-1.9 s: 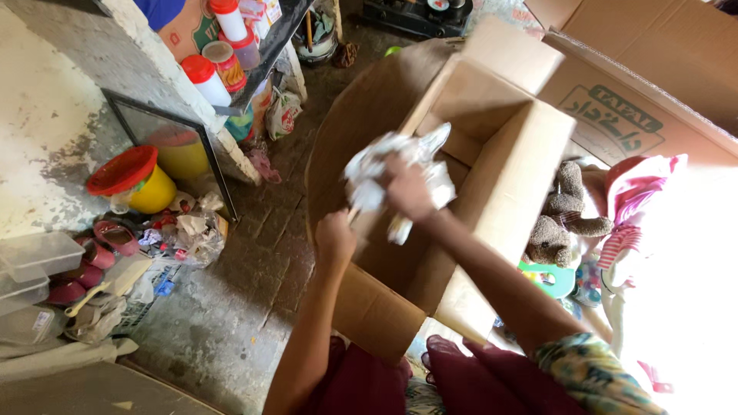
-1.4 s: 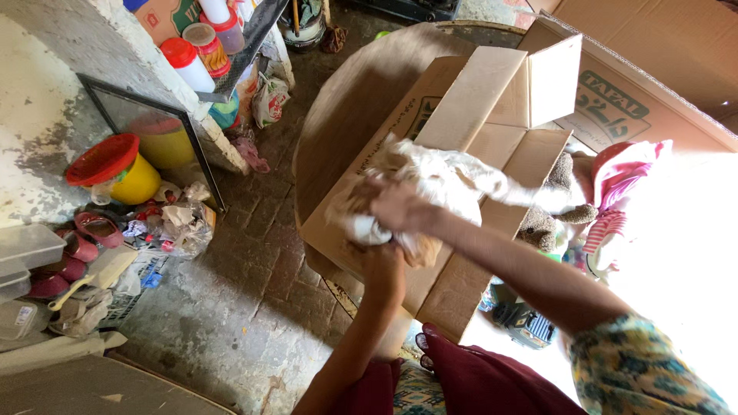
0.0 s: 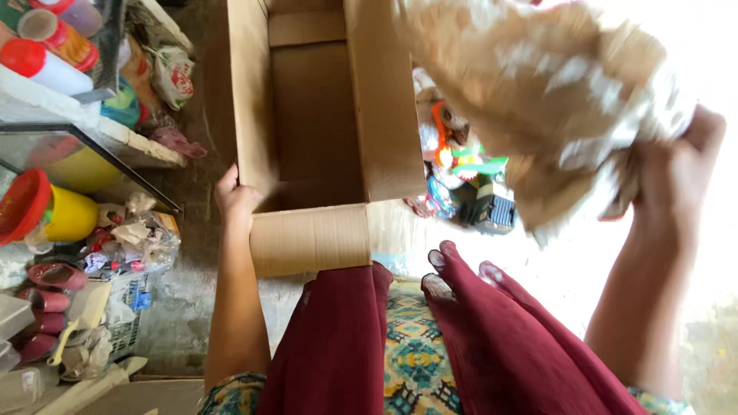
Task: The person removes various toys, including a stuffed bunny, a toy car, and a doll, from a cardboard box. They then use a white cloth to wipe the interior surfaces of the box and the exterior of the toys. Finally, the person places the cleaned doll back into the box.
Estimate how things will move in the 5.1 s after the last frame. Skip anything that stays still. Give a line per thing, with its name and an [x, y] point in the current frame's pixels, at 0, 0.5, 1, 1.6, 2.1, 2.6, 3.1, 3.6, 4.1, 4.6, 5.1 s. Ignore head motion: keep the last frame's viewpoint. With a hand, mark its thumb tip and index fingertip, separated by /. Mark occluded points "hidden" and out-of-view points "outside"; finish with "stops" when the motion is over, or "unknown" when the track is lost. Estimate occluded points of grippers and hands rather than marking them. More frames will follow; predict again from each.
plain open cardboard box: [317, 115] [330, 110] [330, 120] [358, 128] [419, 105] [409, 119] stops
stained white cloth: [553, 104] [577, 237] [575, 276] [520, 257] [524, 255] [524, 255] [524, 255] [524, 255] [471, 249] [489, 247] [684, 112]
pink-haired doll in striped shirt: [548, 84] [548, 84] [548, 84] [548, 84] [548, 84] [605, 81] [498, 125] [499, 122] [462, 93] [463, 118] [467, 182]
left hand: [253, 192]/[252, 162] [391, 176]/[345, 144] [373, 182]/[352, 150] [406, 188]/[372, 141] [475, 207]/[468, 162] [490, 155]/[476, 126] [500, 151]/[487, 120] [500, 141]/[483, 98] [492, 121]/[476, 84] [499, 152]/[478, 102] [500, 198]/[494, 175]
right hand: [628, 120]/[629, 99] [557, 233]/[539, 200] [528, 266]/[511, 253] [484, 242]/[482, 213] [532, 155]/[594, 126] [657, 92]/[653, 82] [521, 232]/[514, 185] [578, 165]/[649, 73] [500, 253]/[495, 232] [519, 242]/[508, 236] [595, 152]/[665, 82]

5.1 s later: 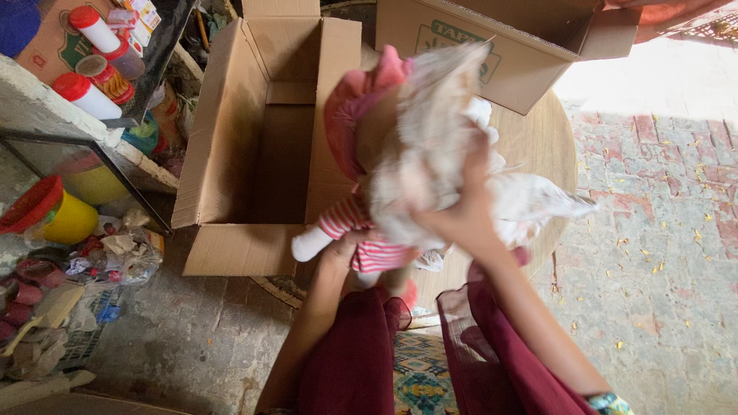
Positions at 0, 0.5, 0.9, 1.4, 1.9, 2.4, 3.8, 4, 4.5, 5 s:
stained white cloth: [444, 156] [457, 207] [395, 155] [405, 168] [492, 175] [472, 204] [408, 186] [369, 234] [421, 222] [417, 218]
pink-haired doll in striped shirt: [369, 219] [379, 242] [377, 241] [375, 244] [388, 225] [379, 230] [375, 108] [399, 163] [392, 130] [374, 157]
left hand: [377, 231]/[378, 211] [346, 260]/[358, 255] [347, 256]/[355, 246] [358, 242]/[364, 230] [371, 246]/[365, 250] [364, 246]/[371, 233] [377, 191]/[383, 175] [377, 185]/[382, 174] [374, 141]/[376, 133] [359, 169]/[375, 167]
right hand: [413, 188]/[452, 136] [457, 163]/[470, 149] [377, 185]/[387, 144] [389, 211]/[404, 175] [500, 191]/[545, 159] [479, 201]/[492, 180] [379, 220]/[393, 191] [321, 281]/[292, 269] [400, 259]/[384, 241] [428, 234]/[444, 188]

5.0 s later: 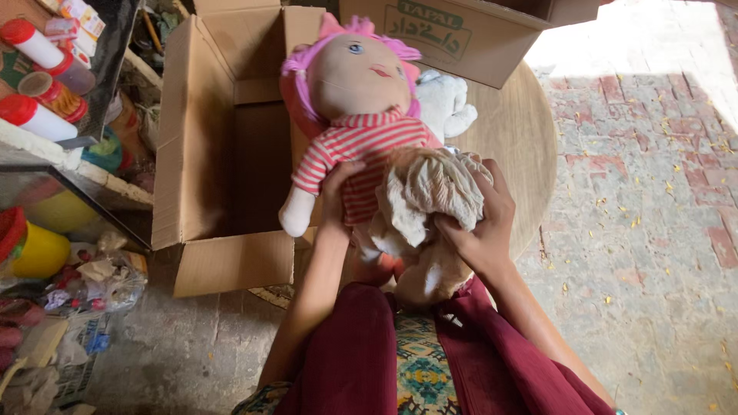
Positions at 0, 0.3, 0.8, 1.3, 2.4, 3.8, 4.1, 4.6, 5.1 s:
stained white cloth: [429, 207] [406, 211] [383, 212] [410, 259] [399, 183] hidden hidden [453, 279] [505, 133]
pink-haired doll in striped shirt: [369, 150] [358, 157] [359, 169] [368, 177] [361, 180] [415, 230] [417, 234] [418, 225] [403, 227]
left hand: [355, 165]/[372, 159] [360, 171]/[377, 170] [352, 184]/[367, 175] [353, 183]/[352, 178] [368, 191]/[373, 186] [411, 231]/[390, 188] [414, 210]/[402, 210] [408, 200]/[394, 200] [395, 209]/[385, 208]
right hand: [440, 222]/[451, 173] [419, 212]/[439, 154] [380, 210]/[379, 153] [414, 277]/[408, 254] [394, 215]/[397, 169] [430, 227]/[428, 221] [430, 213]/[422, 216] [424, 201]/[421, 186] [474, 139]/[496, 100]

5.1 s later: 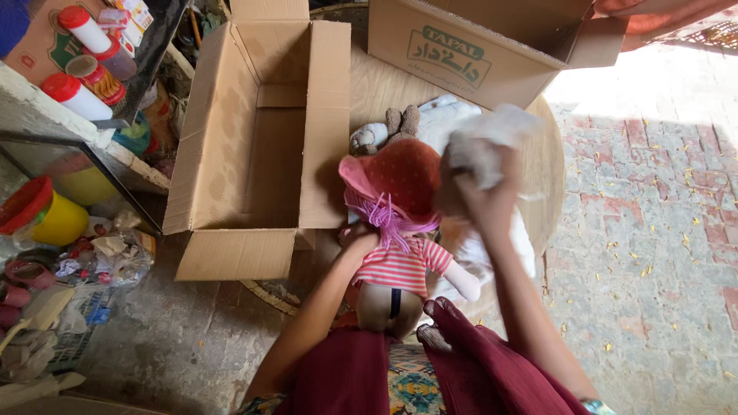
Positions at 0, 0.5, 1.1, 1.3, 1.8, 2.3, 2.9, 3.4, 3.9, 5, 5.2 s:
stained white cloth: [490, 173] [409, 227] [397, 231] [413, 184] [394, 249] [385, 200] [384, 167] [451, 237] [406, 252] [400, 258] [429, 279]
pink-haired doll in striped shirt: [394, 248] [389, 259] [394, 262] [392, 256] [391, 265] [391, 261] [393, 258] [375, 240] [369, 200] [366, 184] [358, 185]
left hand: [388, 229]/[380, 226] [380, 241]/[367, 230] [385, 238]/[379, 230] [384, 242]/[379, 234] [381, 246]/[380, 240] [378, 240]/[382, 237] [378, 236]/[380, 232] [372, 234]/[374, 231] [352, 196]/[354, 191] [356, 172]/[361, 168] [334, 162]/[336, 159]
right hand: [462, 175]/[486, 140] [396, 251]/[379, 226] [395, 258]/[378, 227] [416, 192]/[421, 159] [412, 235]/[402, 222] [372, 229]/[366, 211] [388, 214]/[387, 181] [481, 231]/[468, 220] [399, 297]/[404, 284] [396, 280]/[384, 251] [435, 289]/[429, 272]

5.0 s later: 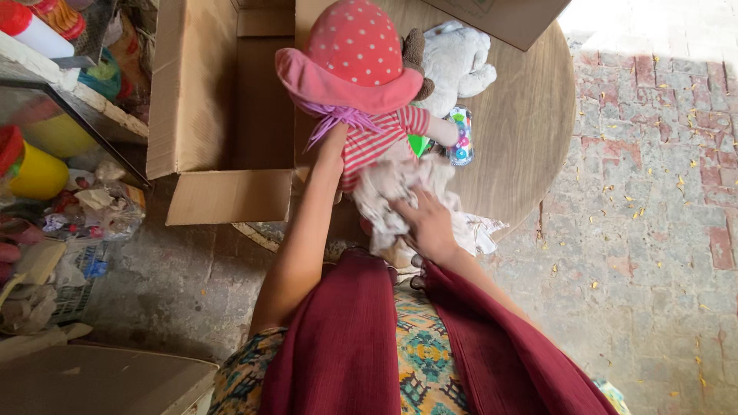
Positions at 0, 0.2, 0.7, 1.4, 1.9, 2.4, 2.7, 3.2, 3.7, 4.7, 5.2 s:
stained white cloth: [409, 205] [436, 227] [427, 207] [482, 207] stops
pink-haired doll in striped shirt: [369, 127] [361, 128] [364, 129] [409, 154] [422, 144] [412, 146] [413, 145] [405, 146] [404, 154] [403, 161] [450, 146]
left hand: [359, 112]/[363, 109] [334, 102]/[335, 99] [342, 99]/[344, 96] [386, 127]/[393, 122] [441, 173]/[422, 116] [441, 174]/[416, 116] [426, 162]/[401, 111] [391, 170]/[362, 155] [386, 170]/[393, 167] [396, 183]/[399, 180] [441, 170]/[427, 111]
right hand: [403, 229]/[392, 198] [441, 237]/[435, 220] [422, 230]/[418, 208] [411, 168]/[415, 146] [432, 154]/[425, 148] [434, 159]/[422, 158] [432, 159]/[422, 155] [440, 159]/[434, 155] [422, 167]/[420, 177] [404, 147]/[415, 104] [468, 123]/[473, 102]

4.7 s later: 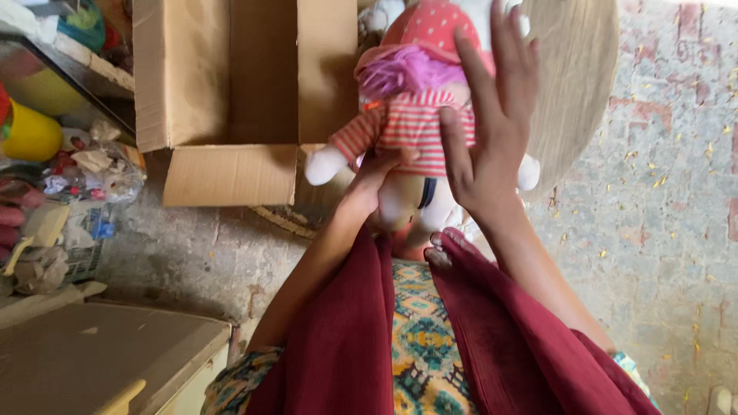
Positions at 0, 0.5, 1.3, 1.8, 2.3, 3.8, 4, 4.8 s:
pink-haired doll in striped shirt: [421, 129] [479, 112] [443, 163] [440, 177] [434, 161] [446, 5] outside [402, 13]
left hand: [413, 153]/[415, 150] [467, 140]/[456, 70] [505, 119]/[486, 28] [485, 107]/[451, 31] [480, 106]/[452, 34] [454, 114]/[447, 102] [446, 81]/[436, 70] [424, 85]/[415, 73]
right hand: [431, 114]/[445, 61] [501, 86]/[508, 61] [448, 93]/[435, 97] [445, 96]/[433, 96] [443, 108]/[431, 107] [493, 27]/[466, 31] [525, 80]/[593, 19] [447, 175]/[490, 122]

